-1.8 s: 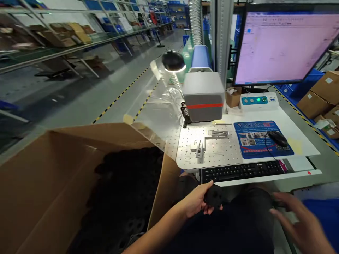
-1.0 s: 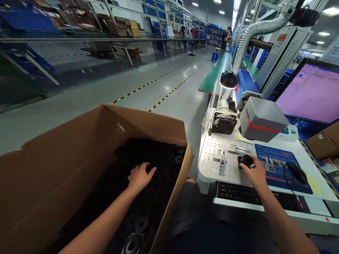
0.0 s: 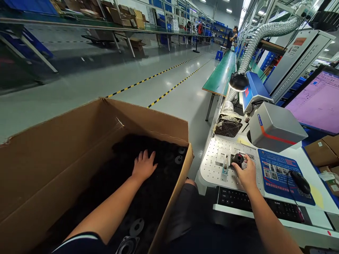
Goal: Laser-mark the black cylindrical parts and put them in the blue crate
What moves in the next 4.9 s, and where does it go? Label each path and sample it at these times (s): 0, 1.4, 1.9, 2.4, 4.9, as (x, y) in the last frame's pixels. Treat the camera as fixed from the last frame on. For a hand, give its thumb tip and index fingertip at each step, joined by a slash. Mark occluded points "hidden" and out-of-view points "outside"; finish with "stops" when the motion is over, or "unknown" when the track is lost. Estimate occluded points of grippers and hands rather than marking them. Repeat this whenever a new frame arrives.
left hand: (155, 163)/(153, 152) (162, 164)/(157, 155) (160, 167)/(157, 160) (162, 161)/(160, 155) unknown
right hand: (235, 163)/(245, 155) (249, 216)/(247, 202) (250, 220)/(251, 206) (254, 218)/(254, 206) unknown

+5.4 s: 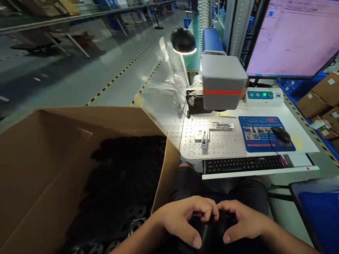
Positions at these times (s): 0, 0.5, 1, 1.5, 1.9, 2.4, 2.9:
black cylindrical part: (225, 227) (217, 136) (214, 134) stops
black cylindrical part: (207, 231) (166, 194) (166, 192) (165, 192) (167, 191) (169, 191) (171, 189)
left hand: outside/(199, 226) (167, 185)/(169, 190) (168, 185)/(171, 189) (168, 185)/(171, 189) (169, 184)/(174, 188) (171, 183)/(176, 187) (173, 182)/(177, 186)
right hand: (226, 249)/(215, 223) (214, 141)/(219, 130) (212, 137)/(216, 126) (213, 139)/(219, 131) (214, 139)/(220, 129) (221, 150)/(226, 141) (230, 175)/(227, 166)

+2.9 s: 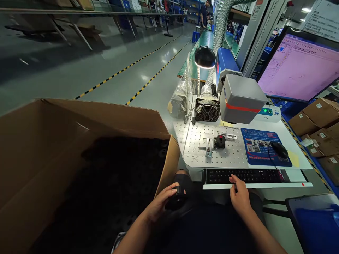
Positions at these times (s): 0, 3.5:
black cylindrical part: (175, 197) (221, 203)
left hand: (179, 189)/(181, 194) (233, 215)/(235, 189)
right hand: (233, 186)/(230, 177) (295, 222)/(294, 203)

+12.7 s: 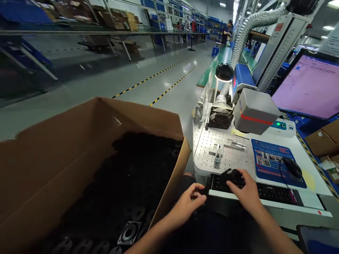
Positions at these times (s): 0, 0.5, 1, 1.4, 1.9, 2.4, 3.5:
black cylindrical part: (235, 180) (229, 150) stops
black cylindrical part: hidden (171, 200) (170, 197) (169, 198) (170, 197) (173, 194) (174, 193)
left hand: (206, 198)/(204, 189) (177, 183)/(184, 188) (175, 180)/(182, 185) (174, 179)/(181, 185) (175, 179)/(182, 184) (177, 179)/(184, 183) (178, 179)/(184, 184)
right hand: (230, 182)/(234, 172) (228, 155)/(229, 144) (228, 153)/(234, 143) (228, 155)/(235, 148) (231, 157)/(238, 150) (240, 195)/(239, 187) (241, 173)/(239, 167)

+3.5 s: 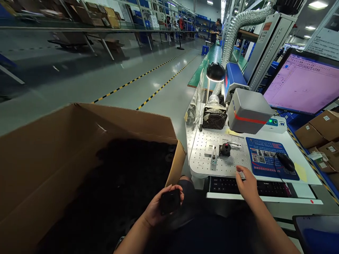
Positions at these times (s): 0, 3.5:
black cylindrical part: (170, 201) (282, 229)
left hand: (174, 185)/(181, 190) (248, 213)/(241, 195)
right hand: (238, 173)/(236, 167) (273, 237)/(276, 214)

